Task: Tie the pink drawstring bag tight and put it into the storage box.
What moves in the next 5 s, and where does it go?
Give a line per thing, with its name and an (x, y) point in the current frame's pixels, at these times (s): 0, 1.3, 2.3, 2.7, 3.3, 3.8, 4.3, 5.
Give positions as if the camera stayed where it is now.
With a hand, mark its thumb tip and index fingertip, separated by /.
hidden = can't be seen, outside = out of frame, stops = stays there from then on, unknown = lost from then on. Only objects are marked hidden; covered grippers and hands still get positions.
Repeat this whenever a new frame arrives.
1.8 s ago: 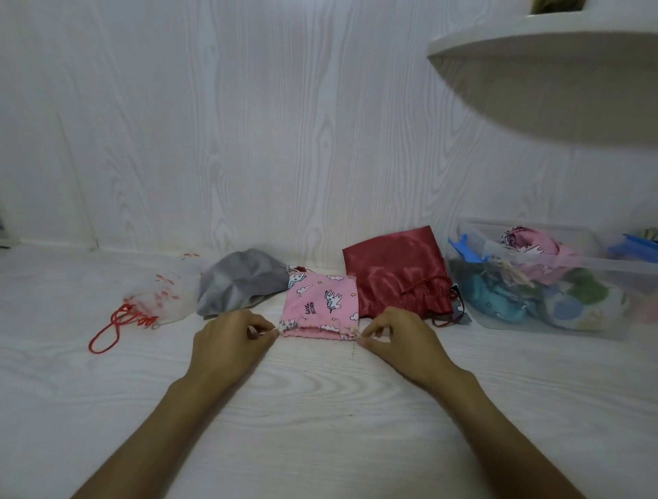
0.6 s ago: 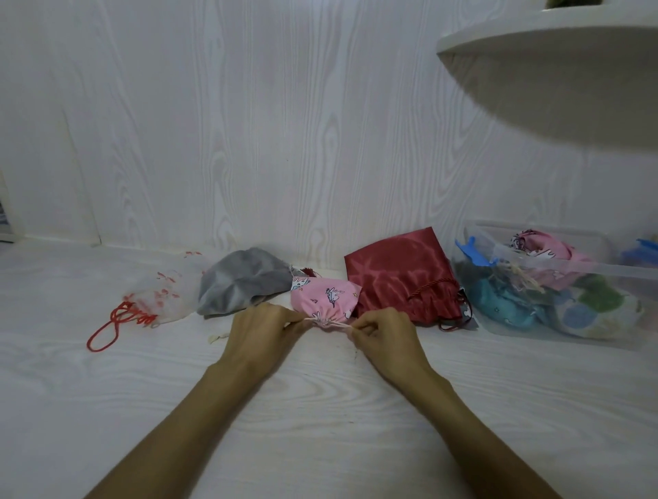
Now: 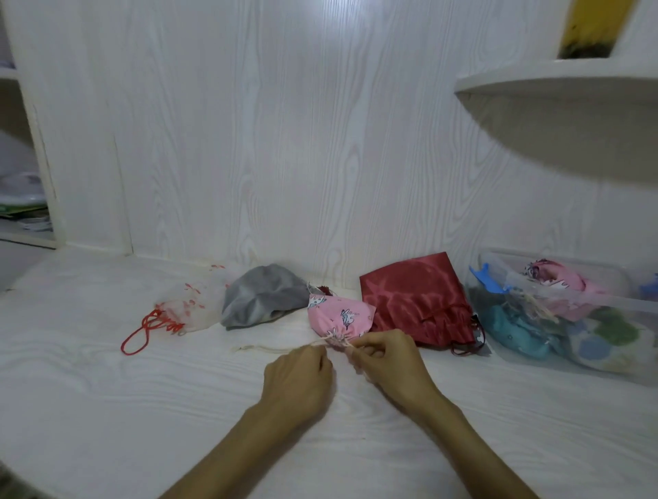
pink unicorn drawstring bag: (340, 317) (345, 298) (346, 298) (345, 287) (346, 290) (349, 290) stops
left hand: (327, 352)/(325, 365) (369, 265)/(373, 281) (365, 257)/(367, 278) (358, 252)/(361, 255) (355, 259)/(356, 251) (364, 240)/(351, 242) (366, 245)/(366, 244) (354, 235)/(359, 236)
right hand: (345, 348)/(344, 357) (376, 260)/(390, 282) (371, 257)/(368, 264) (375, 252)/(388, 272) (357, 269)/(358, 264) (369, 245)/(354, 255) (373, 243)/(379, 248) (391, 240)/(393, 253)

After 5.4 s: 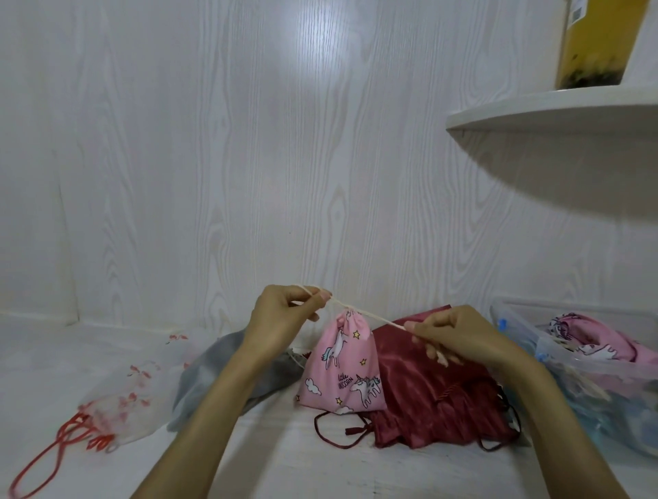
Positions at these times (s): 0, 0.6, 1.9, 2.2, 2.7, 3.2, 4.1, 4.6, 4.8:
pink unicorn drawstring bag: (342, 369) (342, 375) (332, 400) (336, 416) (342, 394) (339, 384) stops
left hand: (326, 292)/(331, 297) (326, 279)/(348, 333) (355, 341)/(344, 365) (385, 356)/(365, 390) (359, 320)/(359, 349) (351, 328)/(354, 320) (342, 325)/(342, 308) (343, 315)/(340, 315) (349, 317)/(338, 321)
right hand: (405, 323)/(414, 346) (343, 331)/(350, 333) (364, 339)/(395, 370) (356, 292)/(342, 307) (380, 331)/(379, 344) (373, 345)/(360, 356) (347, 332)/(343, 335) (345, 318)/(341, 323) (349, 314)/(342, 324)

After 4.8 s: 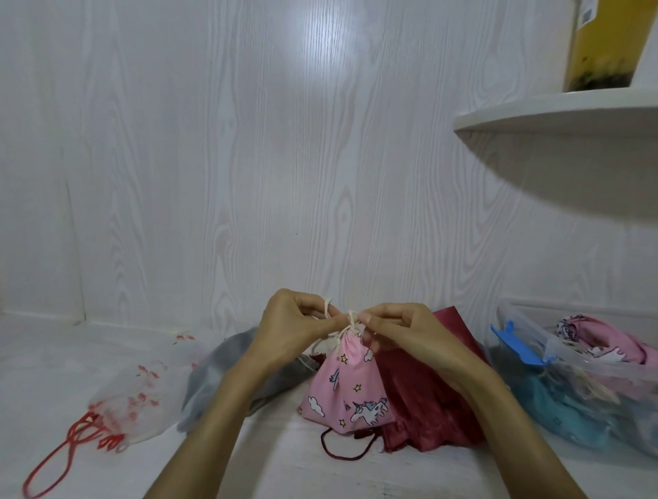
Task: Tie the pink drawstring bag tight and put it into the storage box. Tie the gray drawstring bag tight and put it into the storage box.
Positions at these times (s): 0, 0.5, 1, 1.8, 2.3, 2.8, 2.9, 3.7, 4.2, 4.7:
pink unicorn drawstring bag: (347, 388) (359, 399) (359, 388) (378, 394) (425, 367) (629, 281) (610, 340) (608, 371) stops
gray drawstring bag: (229, 369) (229, 369) (229, 369) (229, 369) (229, 369) (229, 369) (229, 369) (229, 369) (230, 375) (261, 442)
left hand: (359, 319)/(347, 323) (345, 315)/(352, 313) (348, 307)/(349, 315) (376, 326)/(378, 319) (410, 332)/(412, 339) (613, 274)/(603, 265) (576, 323)/(569, 298) (556, 327)/(563, 318) (264, 383)/(272, 363) (216, 427)/(241, 445)
right hand: (358, 316)/(351, 326) (352, 306)/(339, 318) (380, 300)/(378, 307) (395, 308)/(393, 316) (455, 329)/(436, 286) outside/(640, 252) (654, 335)/(619, 327) (639, 290)/(625, 312) (320, 376)/(313, 367) (349, 382)/(321, 384)

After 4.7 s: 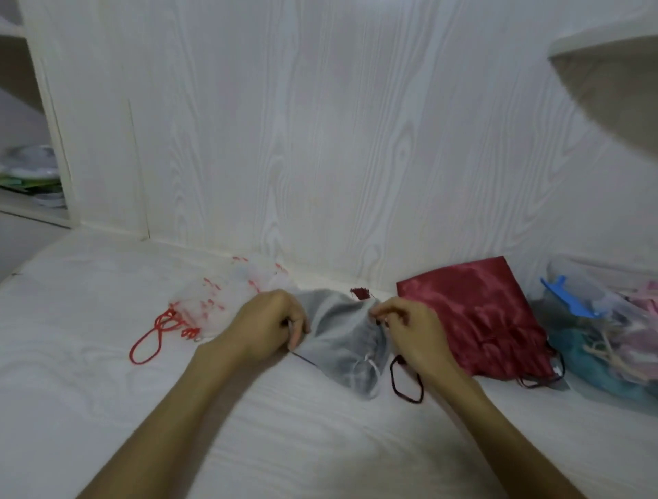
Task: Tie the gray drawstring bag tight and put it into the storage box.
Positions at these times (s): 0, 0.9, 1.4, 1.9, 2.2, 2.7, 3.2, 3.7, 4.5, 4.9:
gray drawstring bag: (339, 337) (351, 340) (344, 337) (346, 322) (345, 328) (345, 327) (345, 328) (345, 330) (356, 286) (374, 288)
left hand: (274, 333)/(298, 350) (337, 311)/(334, 315) (309, 378)/(307, 383) (245, 350)/(245, 368) (247, 354)/(251, 348) (315, 362)/(308, 372) (281, 349)/(249, 378) (330, 389)/(322, 420) (335, 226)/(345, 225) (367, 220)/(378, 220)
right hand: (393, 312)/(368, 311) (423, 380)/(408, 372) (381, 388)/(388, 389) (469, 346)/(471, 354) (483, 384)/(472, 379) (388, 372)/(388, 368) (431, 377)/(430, 387) (390, 380)/(389, 368) (403, 256)/(398, 274) (421, 254)/(416, 271)

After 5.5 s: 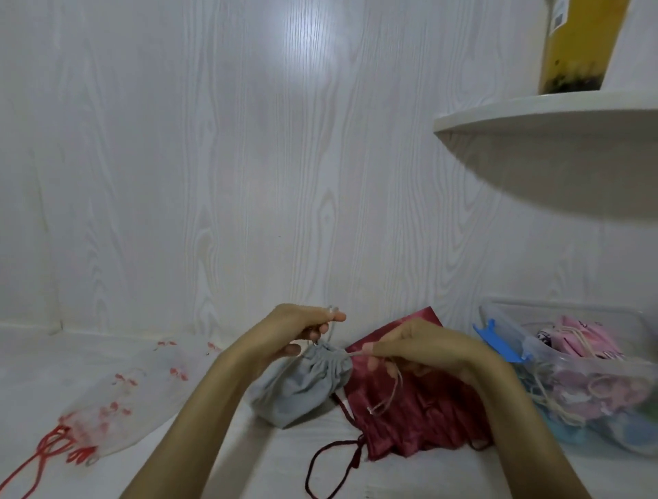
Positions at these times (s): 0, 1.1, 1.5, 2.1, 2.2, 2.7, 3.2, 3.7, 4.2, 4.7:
gray drawstring bag: (302, 385) (294, 388) (290, 386) (285, 381) (286, 382) (291, 380) (293, 385) (291, 383) (293, 369) (290, 377)
left hand: (336, 311)/(348, 319) (333, 321)/(343, 326) (331, 333)/(338, 328) (322, 320)/(322, 308) (326, 322)/(326, 314) (325, 313)/(327, 305) (331, 323)/(334, 315) (328, 319)/(332, 309) (283, 295)/(295, 300) (301, 298)/(312, 331)
right hand: (358, 345)/(367, 371) (348, 335)/(349, 339) (332, 351)/(325, 329) (331, 321)/(320, 333) (326, 331)/(316, 337) (364, 306)/(361, 311) (353, 341)/(340, 318) (345, 318)/(332, 332) (349, 328)/(356, 343) (328, 330)/(324, 351)

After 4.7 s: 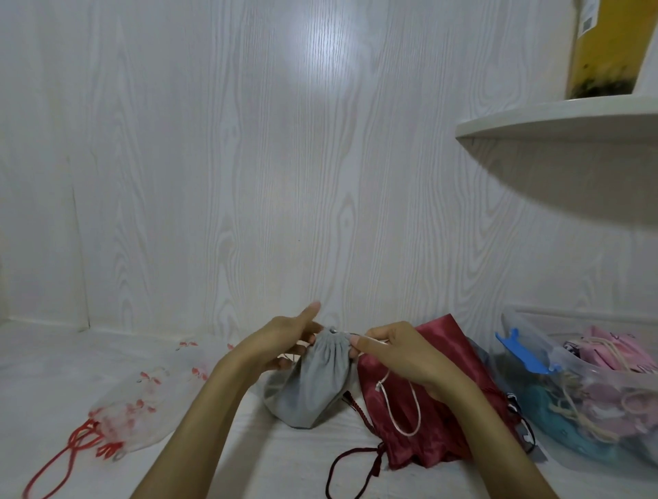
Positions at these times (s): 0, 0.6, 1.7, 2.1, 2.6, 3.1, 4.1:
gray drawstring bag: (311, 381) (310, 379) (330, 416) (329, 414) (317, 389) (313, 381) (324, 382)
left hand: (322, 302)/(333, 335) (305, 310)/(319, 312) (373, 372)/(370, 397) (373, 355)/(379, 381) (349, 323)/(360, 345) (339, 336)/(339, 334) (350, 323)/(344, 315)
right hand: (348, 335)/(345, 356) (355, 340)/(359, 369) (377, 316)/(388, 347) (359, 315)/(352, 303) (359, 335)/(360, 340) (369, 356)/(359, 359) (351, 325)/(345, 332)

